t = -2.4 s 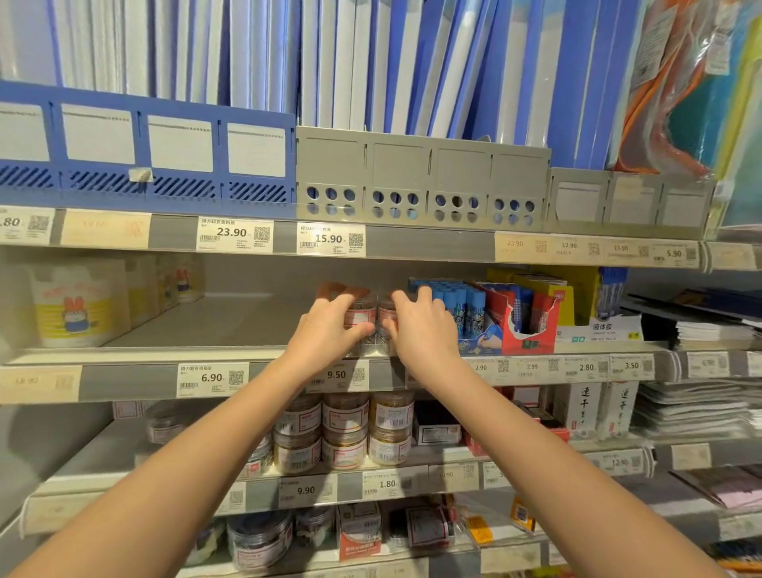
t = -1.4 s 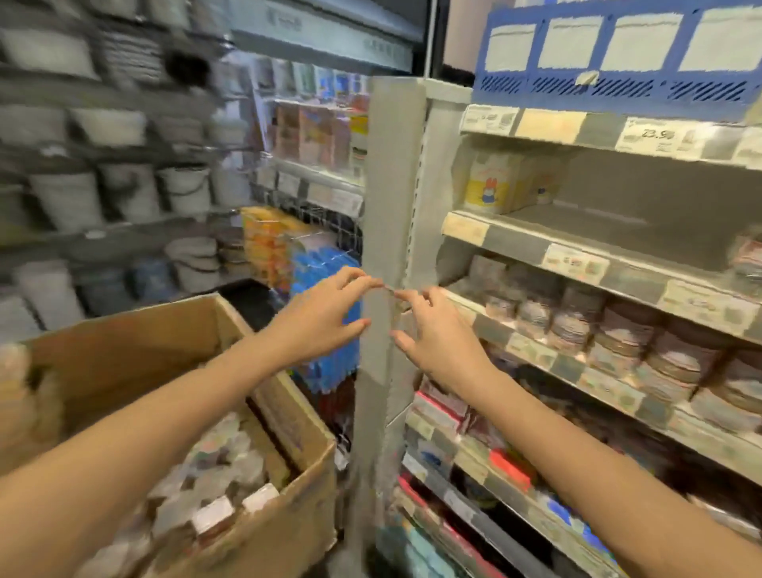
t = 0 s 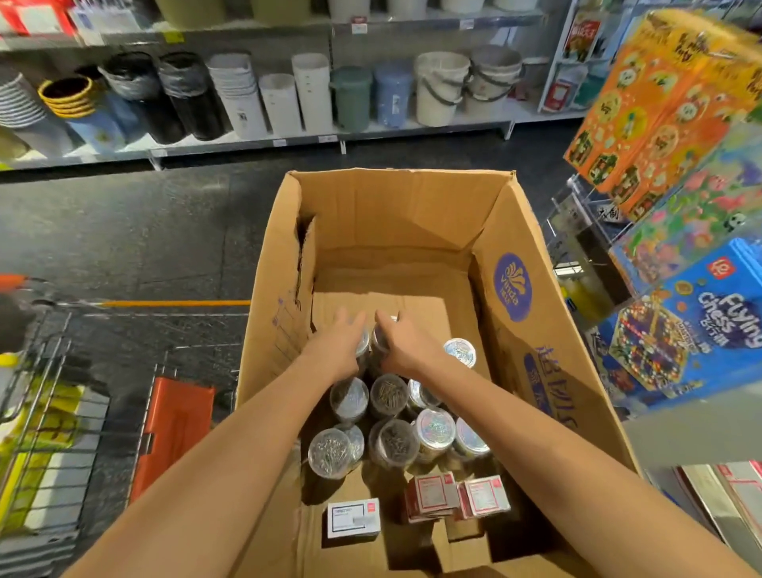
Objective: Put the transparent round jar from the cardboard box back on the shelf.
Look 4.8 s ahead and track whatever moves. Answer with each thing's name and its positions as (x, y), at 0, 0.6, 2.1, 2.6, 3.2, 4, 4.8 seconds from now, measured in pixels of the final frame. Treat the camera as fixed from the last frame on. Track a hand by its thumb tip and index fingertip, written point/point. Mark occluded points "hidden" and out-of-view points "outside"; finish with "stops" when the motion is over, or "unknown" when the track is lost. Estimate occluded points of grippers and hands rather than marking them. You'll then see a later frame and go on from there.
transparent round jar of metal clips: (360, 344) (375, 300) hidden hidden hidden hidden hidden
transparent round jar of metal clips: (383, 337) (426, 313) hidden hidden hidden hidden hidden
left hand: (353, 361)/(363, 315) (379, 326)/(381, 271) unknown
right hand: (387, 353)/(384, 334) (412, 331)/(428, 266) unknown

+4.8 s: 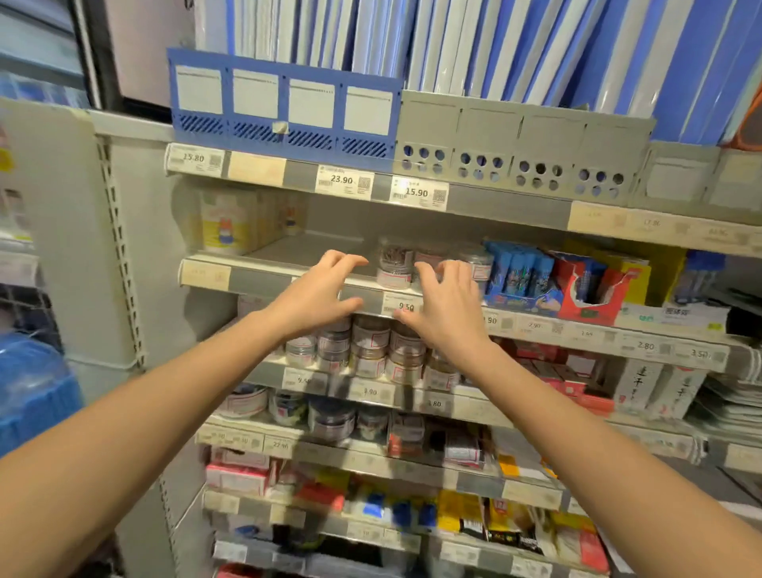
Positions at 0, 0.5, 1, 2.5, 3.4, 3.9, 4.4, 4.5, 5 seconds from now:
transparent round jar of metal clips: hidden hidden outside outside outside (266, 349) (383, 262) (388, 260) (398, 257)
transparent round jar of metal clips: hidden hidden outside outside outside (331, 365) (437, 272) (437, 267) (420, 262)
left hand: (364, 299)/(368, 259) outside outside outside outside (294, 352)/(272, 314) (397, 287)/(380, 244) (399, 283)/(384, 243) (406, 281)/(397, 237)
right hand: (392, 307)/(419, 266) outside outside outside outside (317, 369)/(334, 325) (424, 290)/(447, 260) (422, 284)/(443, 258) (408, 285)/(427, 250)

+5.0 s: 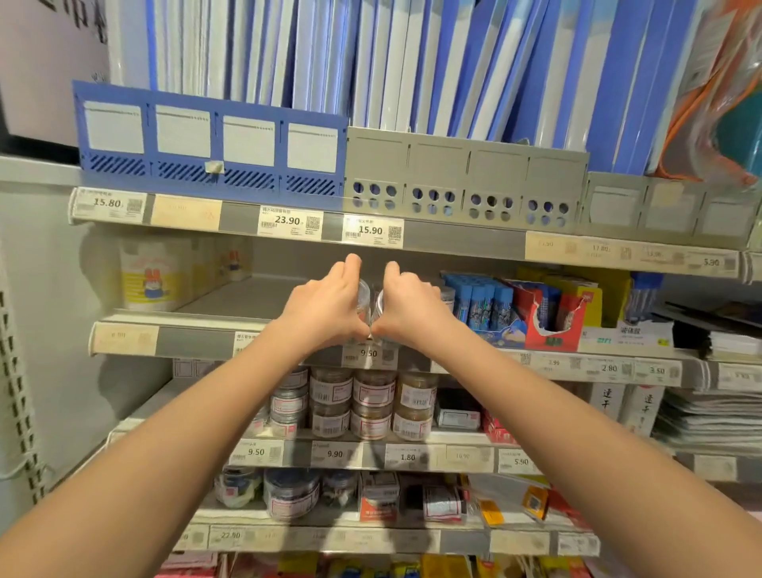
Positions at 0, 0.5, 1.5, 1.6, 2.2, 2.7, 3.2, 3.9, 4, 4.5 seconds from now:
transparent round jar of metal clips: (357, 301) (357, 295) (352, 293) (352, 292) (351, 285) (352, 296) (353, 299) (350, 307) stops
left hand: (368, 326)/(353, 278) (371, 314)/(357, 261) (370, 306)/(354, 270) (370, 305)/(354, 269) (370, 298)/(346, 274) (366, 302)/(350, 279) (367, 305)/(351, 268) outside outside unknown
right hand: (371, 330)/(388, 289) (376, 317)/(397, 270) (379, 312)/(397, 280) (379, 308)/(394, 279) (376, 302)/(393, 282) (381, 317)/(400, 292) (387, 303)/(396, 283) outside outside unknown

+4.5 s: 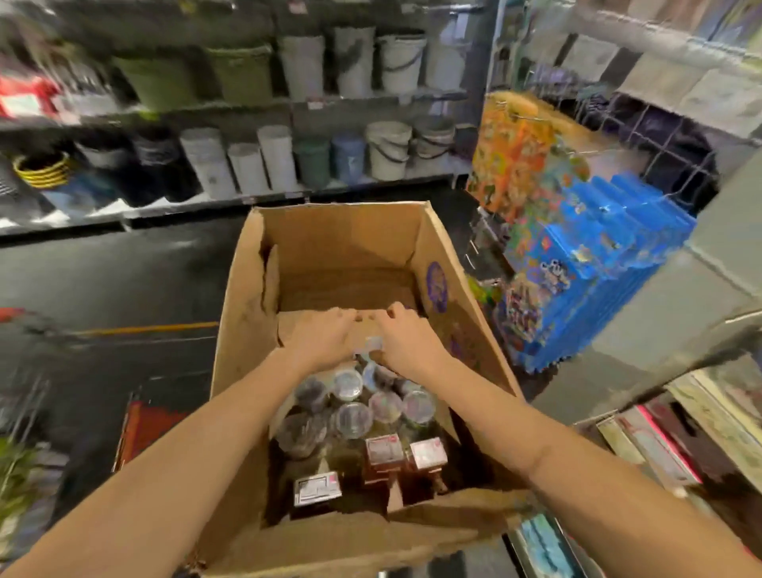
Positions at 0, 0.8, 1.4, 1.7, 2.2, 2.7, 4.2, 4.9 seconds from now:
transparent round jar of metal clips: (311, 394) (313, 394) (315, 371) (318, 323) (521, 276) hidden hidden hidden
transparent round jar of metal clips: (346, 385) (335, 391) (340, 376) (340, 341) (566, 314) hidden hidden hidden
left hand: (361, 347)/(358, 311) (322, 407)/(322, 376) (320, 386)/(316, 358) (324, 333)/(318, 302) (515, 295)/(514, 227) outside unknown
right hand: (371, 345)/(376, 311) (332, 394)/(331, 374) (322, 393)/(331, 367) (340, 344)/(343, 329) (544, 309)/(571, 263) unknown

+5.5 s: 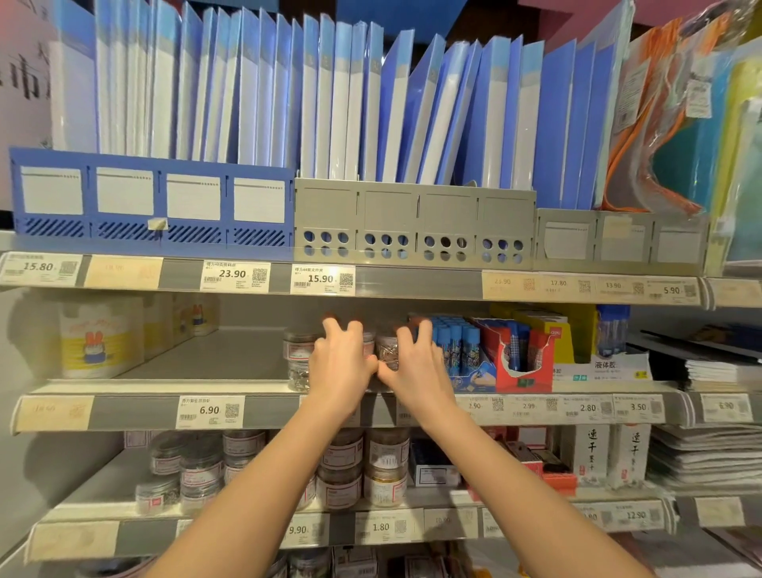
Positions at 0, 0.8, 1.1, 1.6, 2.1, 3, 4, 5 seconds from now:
transparent round jar of metal clips: (361, 350) (356, 352) (358, 351) (345, 364) stops
left hand: (368, 351)/(354, 335) (361, 355)/(340, 326) (357, 359)/(339, 322) (78, 542)/(80, 468) unknown
right hand: (378, 357)/(396, 334) (382, 354)/(392, 323) (383, 360)/(388, 320) (93, 556)/(115, 476) unknown

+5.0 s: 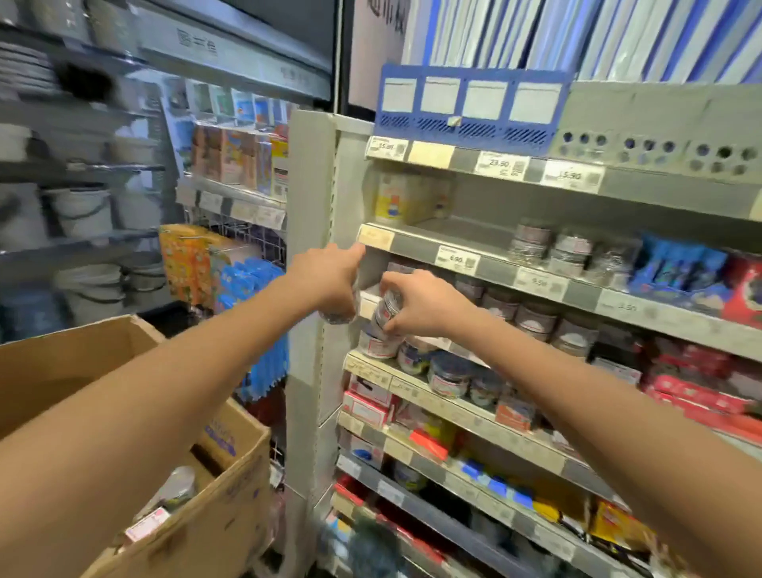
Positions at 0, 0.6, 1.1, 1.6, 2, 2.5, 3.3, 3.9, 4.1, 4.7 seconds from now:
transparent round jar of metal clips: (341, 303) (521, 239) (534, 231) (534, 223) (534, 222) (534, 221) (536, 223) (534, 231) (536, 231) (529, 234)
transparent round jar of metal clips: (388, 310) (567, 260) (563, 244) (564, 236) (565, 230) (564, 227) (564, 229) (563, 237) stops
left hand: (347, 309)/(352, 266) (519, 261)/(525, 218) (534, 254)/(547, 204) (541, 242)/(536, 209) (541, 237)/(539, 205) (543, 233)/(540, 205) (549, 235)/(539, 213) (544, 237)/(532, 229) (545, 238)/(535, 220) (444, 264)/(448, 240)
right hand: (382, 326)/(381, 294) (554, 274)/(574, 248) (546, 264)/(567, 233) (553, 252)/(584, 208) (547, 243)/(574, 216) (549, 236)/(578, 216) (552, 241)/(577, 221) (555, 241)/(577, 231) (554, 241)/(576, 229) (473, 279)/(483, 259)

